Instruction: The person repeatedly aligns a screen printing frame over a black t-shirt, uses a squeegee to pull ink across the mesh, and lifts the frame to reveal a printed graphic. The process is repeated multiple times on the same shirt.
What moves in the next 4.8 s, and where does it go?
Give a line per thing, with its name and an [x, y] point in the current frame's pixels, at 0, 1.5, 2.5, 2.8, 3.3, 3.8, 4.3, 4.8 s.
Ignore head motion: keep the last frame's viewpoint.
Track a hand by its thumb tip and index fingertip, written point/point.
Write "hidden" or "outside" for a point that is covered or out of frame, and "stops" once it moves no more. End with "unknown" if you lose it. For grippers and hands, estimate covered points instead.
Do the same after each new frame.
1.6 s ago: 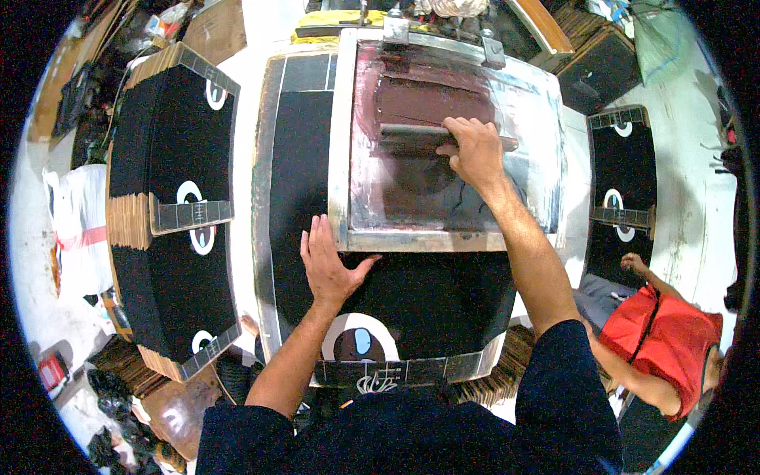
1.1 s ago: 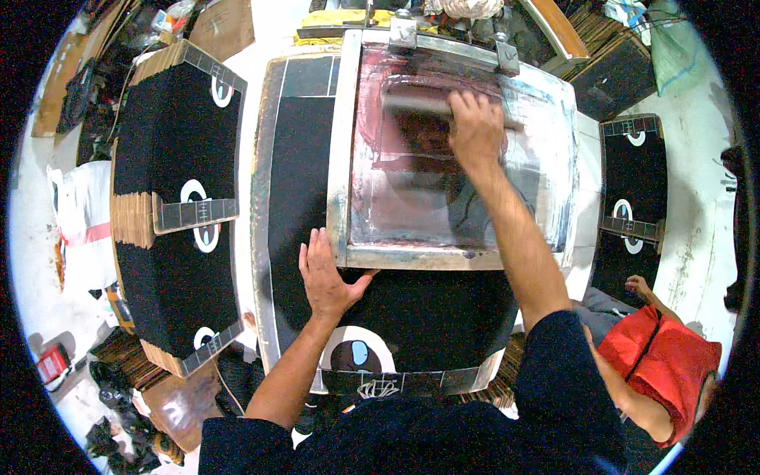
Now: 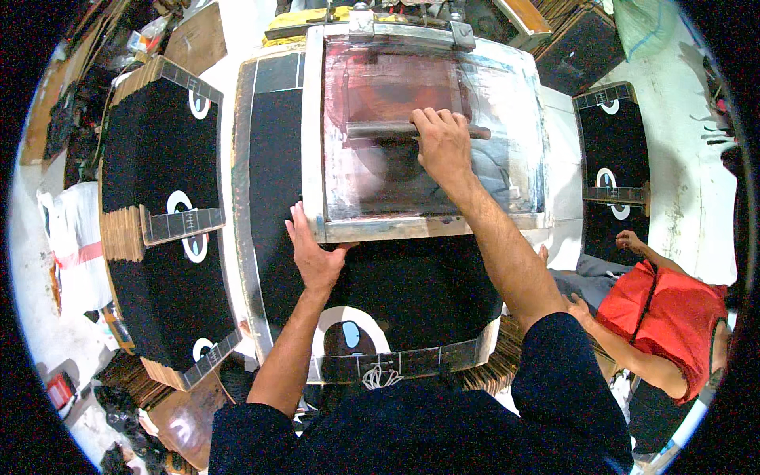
squeegee: [413, 131] [407, 39] hidden hidden hidden hidden hidden hidden
screen printing frame: [425, 135] [416, 131] [402, 21] outside outside outside outside outside
black t-shirt on board: hidden hidden hidden [283, 259] [288, 256] [292, 257] [225, 274] [237, 370]
left hand: [354, 238]/[298, 207] [357, 246]/[293, 223] [305, 176]/[230, 135] [273, 298]/[275, 303] [304, 337]/[301, 332] [299, 349]/[297, 348] [212, 308]/[209, 307] [332, 436]/[324, 436]
right hand: [424, 134]/[416, 121] [411, 55]/[409, 29] outside unknown

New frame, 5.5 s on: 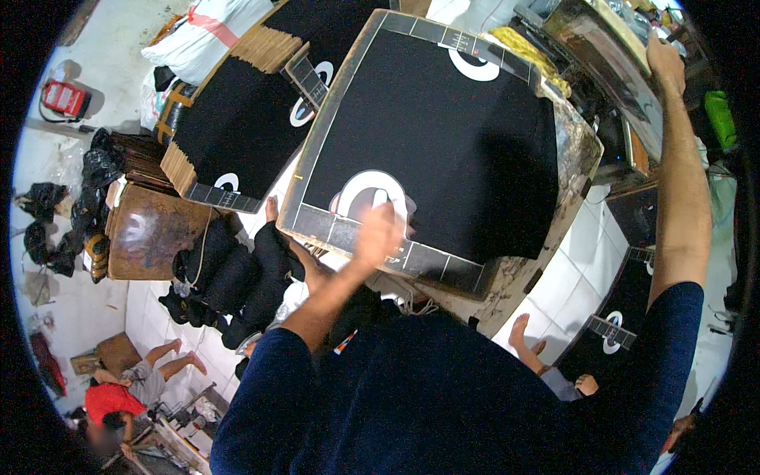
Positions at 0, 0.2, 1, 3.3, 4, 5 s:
squeegee: hidden hidden hidden hidden [572, 97] [553, 127]
screen printing frame: [612, 71] [624, 84] [651, 139] hidden [552, 151] [545, 157]
black t-shirt on board: [427, 154] [428, 156] [484, 185] [480, 179] [491, 173] [491, 173]
left hand: [403, 226]/[396, 209] [296, 177]/[285, 179] [333, 177]/[334, 190] [364, 179]/[339, 161] [456, 144]/[441, 137] [458, 176]/[451, 131]

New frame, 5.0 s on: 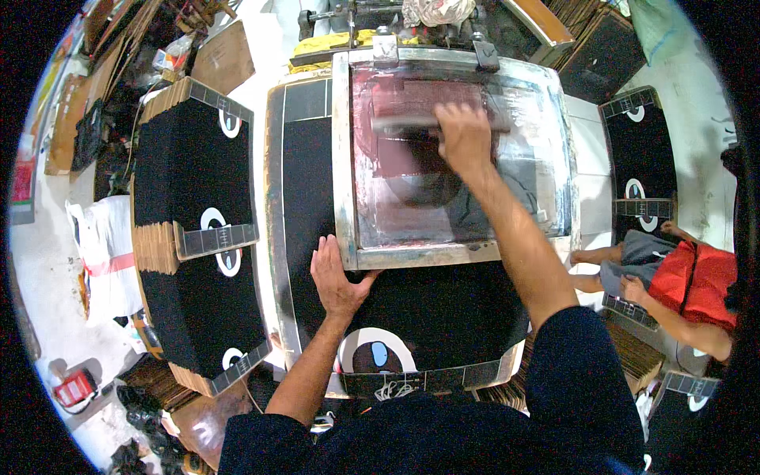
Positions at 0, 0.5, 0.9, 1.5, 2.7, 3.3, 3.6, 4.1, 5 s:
squeegee: [437, 123] [431, 83] [439, 162] [441, 130] [427, 55] [422, 13] hidden hidden hidden
screen printing frame: [454, 160] [452, 158] [456, 157] [457, 160] [456, 156] [508, 97] [518, 3] outside outside
left hand: [378, 267]/[333, 236] [376, 266]/[332, 234] [376, 263]/[331, 230] [378, 261]/[325, 224] [374, 264]/[326, 222] [288, 209]/[207, 158] [298, 311]/[297, 314] [326, 350]/[314, 345] [192, 390]/[190, 392]
right hand: [444, 125]/[438, 107] [435, 88]/[433, 73] [449, 169]/[444, 153] [445, 137]/[442, 115] [430, 54]/[424, 37] [566, 19]/[568, 10] unknown

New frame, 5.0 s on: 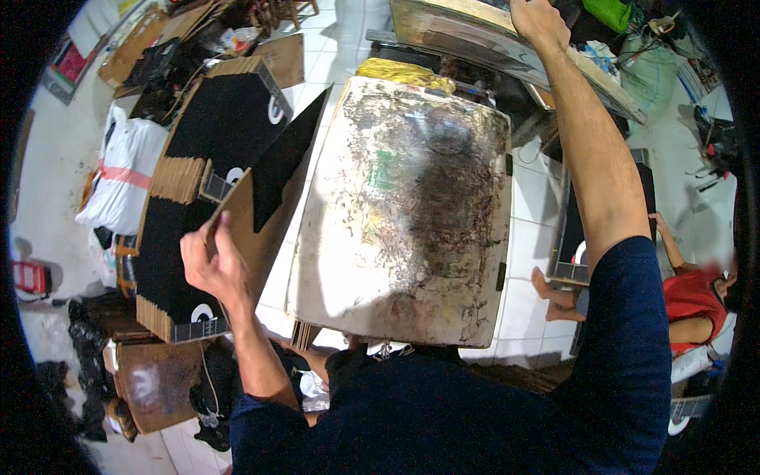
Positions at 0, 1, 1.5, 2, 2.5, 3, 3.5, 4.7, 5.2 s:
squeegee: [460, 45] [460, 45] [460, 45] [460, 45] [460, 45] [460, 45] [460, 45] [460, 45] [454, 73]
screen printing frame: [505, 42] [503, 44] [503, 53] [512, 64] [512, 57] [507, 62] hidden [455, 155] [452, 153]
black t-shirt on board: [271, 196] [349, 215] [427, 212] [404, 228] [406, 223] [405, 217] [405, 218] [405, 211] [405, 211]
left hand: [219, 217]/[217, 217] [243, 286]/[247, 300] [295, 265]/[302, 270] [283, 271]/[283, 288] [302, 284]/[285, 279] [300, 277]/[278, 266] [301, 278]/[275, 266] [379, 217]/[355, 191] [389, 228]/[362, 186]
right hand: outside/[530, 7] outside outside/[534, 13] outside/[534, 16] outside/[541, 1] outside outside [454, 115]/[467, 94] [454, 102]/[455, 87]

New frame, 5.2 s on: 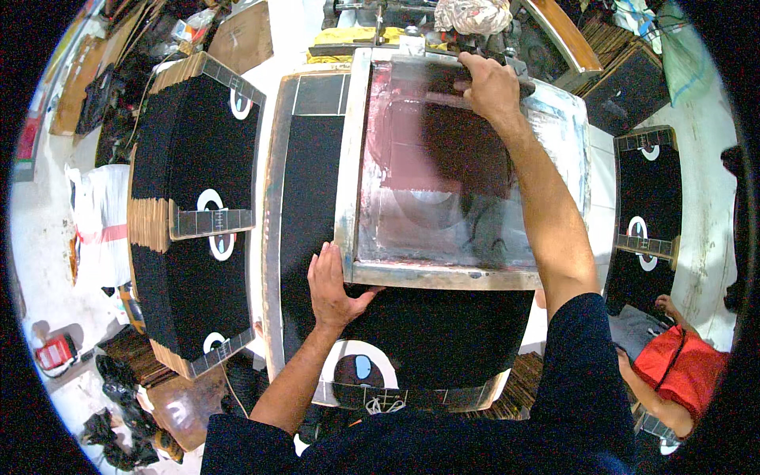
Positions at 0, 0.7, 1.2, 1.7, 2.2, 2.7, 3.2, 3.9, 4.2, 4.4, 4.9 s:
squeegee: [461, 78] [461, 82] [455, 179] [459, 178] [462, 155] [453, 136] [460, 67] [455, 37] stops
screen printing frame: [461, 172] [464, 178] [465, 184] [469, 183] [462, 177] [459, 176] [461, 175] [494, 201] [526, 70] [538, 41] [512, 34]
left hand: [379, 287]/[334, 245] [376, 286]/[336, 245] [376, 282]/[335, 242] [377, 276]/[330, 240] [375, 282]/[325, 250] [374, 284]/[328, 254] [376, 282]/[331, 249] [385, 262]/[266, 185] [260, 236]/[241, 219] [296, 319]/[294, 317] [307, 355]/[305, 351]
right hand: [461, 86]/[461, 61] [462, 94]/[462, 73] [465, 193]/[462, 172] [470, 177]/[465, 163] [468, 160]/[467, 137] [464, 143]/[465, 125] [464, 77]/[462, 55] [492, 197]/[517, 176] outside/[593, 19] outside unknown

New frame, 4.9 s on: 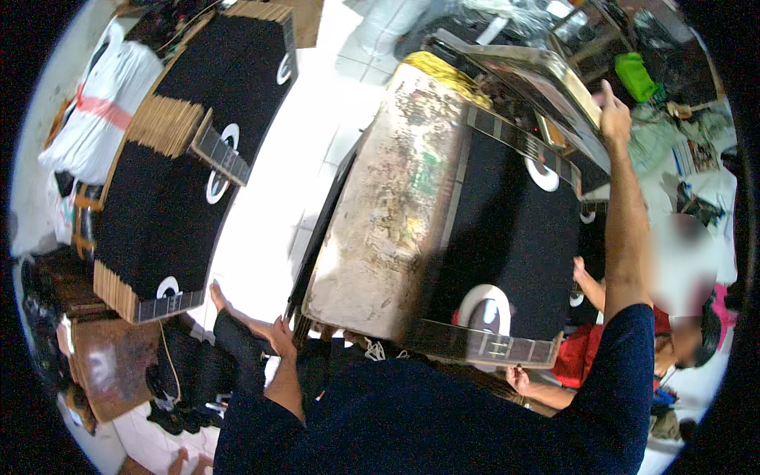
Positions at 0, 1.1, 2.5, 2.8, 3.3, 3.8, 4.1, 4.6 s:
squeegee: [546, 98] [546, 98] [546, 98] [546, 98] [546, 98] [546, 98] [546, 98] [497, 115]
screen printing frame: [549, 104] [569, 106] [585, 129] [595, 136] [597, 132] [563, 141] [505, 175] [482, 175]
black t-shirt on board: [323, 232] [354, 196] [420, 227] [420, 230] [420, 224] [446, 224] stops
left hand: [285, 318]/[280, 315] [406, 270]/[407, 266] [313, 281]/[295, 276] [318, 289]/[290, 277] [320, 276]/[287, 264] [426, 194]/[401, 166] [411, 174]/[417, 182] [412, 234]/[397, 187]
right hand: [603, 81]/[597, 95] [602, 60]/[598, 68] [607, 73]/[600, 89] [617, 61]/[611, 83] [623, 48]/[617, 68] [576, 113]/[569, 122] [498, 176]/[502, 171] [488, 123]/[494, 103]

